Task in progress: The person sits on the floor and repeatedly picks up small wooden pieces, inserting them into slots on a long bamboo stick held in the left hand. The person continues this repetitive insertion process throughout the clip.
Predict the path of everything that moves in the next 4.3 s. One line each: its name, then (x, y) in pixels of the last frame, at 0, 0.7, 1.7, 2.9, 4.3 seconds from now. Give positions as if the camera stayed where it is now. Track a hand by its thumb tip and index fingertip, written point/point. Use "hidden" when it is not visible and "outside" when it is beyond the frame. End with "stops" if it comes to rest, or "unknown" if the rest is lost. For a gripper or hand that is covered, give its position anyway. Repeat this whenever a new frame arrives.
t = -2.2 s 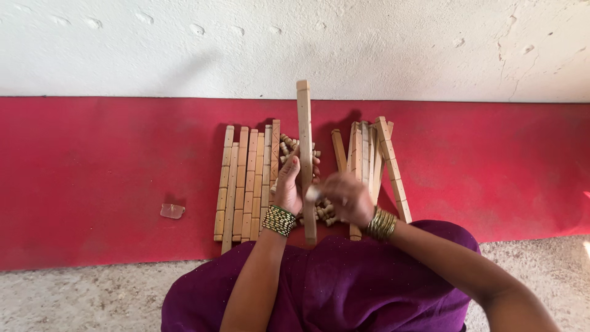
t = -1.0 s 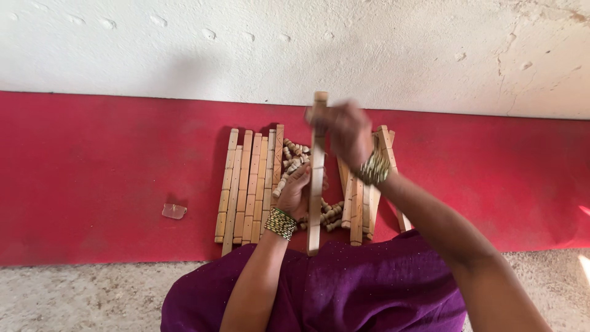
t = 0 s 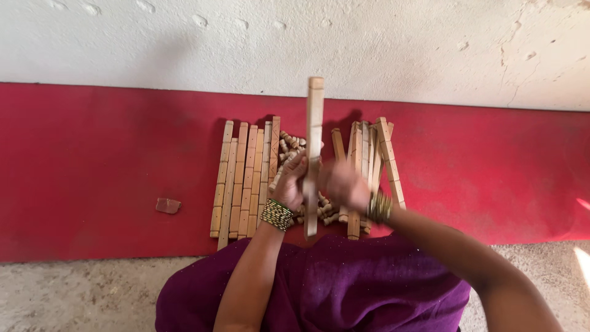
grooved wooden stick: (313, 159) (314, 168) (310, 170) (295, 162) (305, 163)
small folded piece of sandpaper: (313, 177) (320, 135) (311, 172) (304, 238) (304, 236)
left hand: (307, 157)/(317, 146) (310, 164)/(320, 158) (306, 156)/(312, 156) (290, 153)/(303, 140) (300, 156)/(306, 140)
right hand: (310, 169)/(314, 174) (324, 121)/(330, 118) (320, 167)/(314, 173) (304, 237)/(300, 232) (310, 235)/(301, 232)

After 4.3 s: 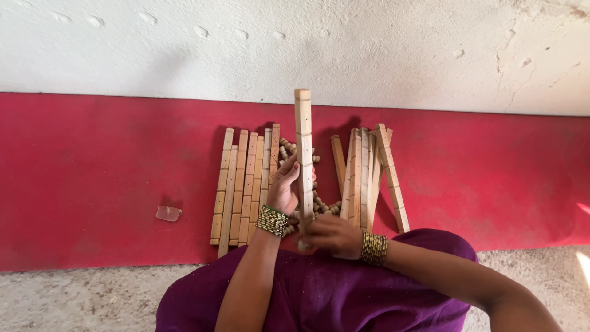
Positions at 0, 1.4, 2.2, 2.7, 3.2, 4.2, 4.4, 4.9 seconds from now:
grooved wooden stick: (305, 170) (315, 176) (309, 154) (313, 174) (308, 168) (306, 172) (309, 174) (300, 167)
small folded piece of sandpaper: (305, 243) (316, 126) (305, 126) (309, 109) (304, 210) (299, 223) (306, 155) (307, 213)
left hand: (300, 163)/(306, 147) (309, 165)/(315, 161) (302, 140)/(311, 136) (306, 163)/(317, 157) (302, 158)/(306, 142) (300, 156)/(308, 148) (303, 160)/(312, 153) (290, 153)/(299, 143)
right hand: (311, 241)/(302, 238) (328, 125)/(326, 127) (311, 122)/(310, 125) (314, 117)/(315, 119) (309, 206)/(302, 209) (307, 211)/(303, 211) (310, 153)/(306, 152) (309, 207)/(308, 208)

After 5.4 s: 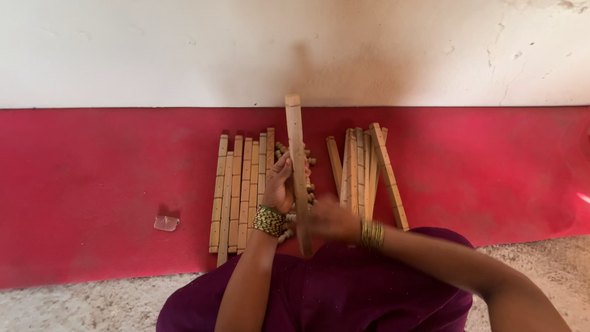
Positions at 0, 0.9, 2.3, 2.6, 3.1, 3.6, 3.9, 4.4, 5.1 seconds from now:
small folded piece of sandpaper: (297, 224) (302, 191) (298, 157) (304, 204) (304, 235) (298, 104) (299, 218) (296, 165) (298, 171)
left hand: (293, 159)/(303, 148) (300, 163)/(304, 149) (299, 165)/(307, 157) (295, 165)/(303, 152) (287, 160)/(290, 144) (304, 168)/(311, 152) (288, 163)/(297, 148) (293, 166)/(300, 154) (298, 171)/(307, 153)
right hand: (305, 225)/(299, 224) (301, 189)/(300, 184) (303, 154)/(302, 151) (307, 204)/(306, 204) (297, 220)/(300, 223) (309, 101)/(304, 100) (303, 195)/(301, 198) (302, 164)/(297, 160) (309, 146)/(324, 150)

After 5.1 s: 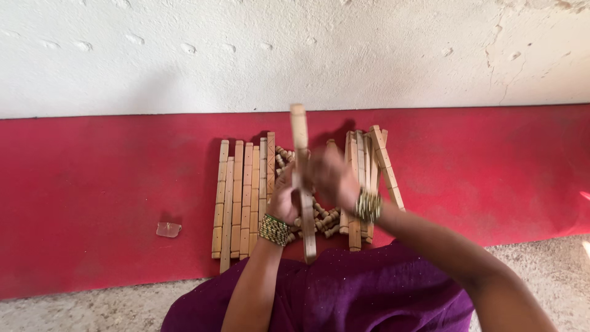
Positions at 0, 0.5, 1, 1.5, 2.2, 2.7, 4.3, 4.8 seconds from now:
grooved wooden stick: (303, 183) (306, 183) (299, 180) (290, 171) (339, 186) stops
grooved wooden stick: (219, 198) (219, 198) (219, 198) (219, 198) (219, 198) (219, 198) (317, 161) (305, 155)
small folded piece of sandpaper: (299, 175) (301, 125) (297, 160) (305, 239) (377, 165) (366, 164) (316, 123) (302, 206)
left hand: (299, 175)/(308, 157) (299, 175)/(309, 158) (292, 169)/(301, 154) (283, 165)/(288, 152) (344, 173)/(336, 161) (231, 195)/(210, 187) (306, 187)/(315, 173) (300, 182)/(307, 165)
right hand: (309, 150)/(324, 154) (307, 127)/(303, 123) (305, 155)/(303, 157) (307, 231)/(300, 231) (385, 160)/(384, 162) (377, 160)/(374, 159) (318, 125)/(319, 127) (301, 180)/(310, 180)

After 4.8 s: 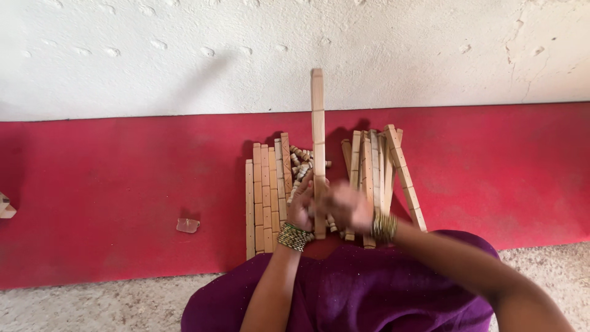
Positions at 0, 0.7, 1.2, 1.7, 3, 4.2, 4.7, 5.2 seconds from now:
grooved wooden stick: (319, 154) (320, 155) (328, 158) (327, 158) (334, 155) (326, 166) stops
small folded piece of sandpaper: (316, 205) (316, 179) (317, 218) (319, 180) (320, 203) (320, 133) (330, 97) (321, 157)
left hand: (314, 181)/(321, 165) (312, 185)/(320, 170) (316, 186)/(323, 168) (319, 190)/(328, 178) (324, 180)/(328, 164) (316, 175)/(327, 164) (315, 177)/(330, 162) (318, 177)/(320, 157)
right hand: (315, 179)/(324, 180) (324, 167)/(325, 175) (317, 203)/(315, 205) (320, 175)/(319, 175) (322, 188)/(315, 191) (328, 140)/(329, 137) (336, 96)/(338, 98) (326, 140)/(332, 144)

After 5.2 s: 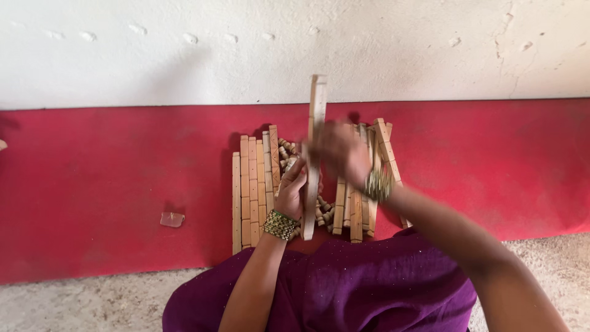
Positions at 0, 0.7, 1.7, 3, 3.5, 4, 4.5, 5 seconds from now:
grooved wooden stick: (313, 158) (321, 163) (305, 161) (300, 150) (301, 161) (311, 169) (310, 173) (294, 164)
small folded piece of sandpaper: (309, 150) (317, 130) (307, 195) (305, 206) (302, 189) (308, 121) (302, 122) (301, 197)
left hand: (306, 170)/(309, 150) (312, 175)/(321, 158) (300, 170)/(307, 156) (296, 165)/(298, 143) (295, 163)/(306, 149) (303, 171)/(315, 156) (303, 174)/(313, 162) (289, 168)/(297, 156)
right hand: (314, 133)/(321, 137) (326, 129)/(322, 129) (312, 179)/(309, 179) (302, 188)/(297, 193) (307, 175)/(304, 179) (316, 117)/(319, 115) (305, 126)/(304, 121) (297, 189)/(296, 189)

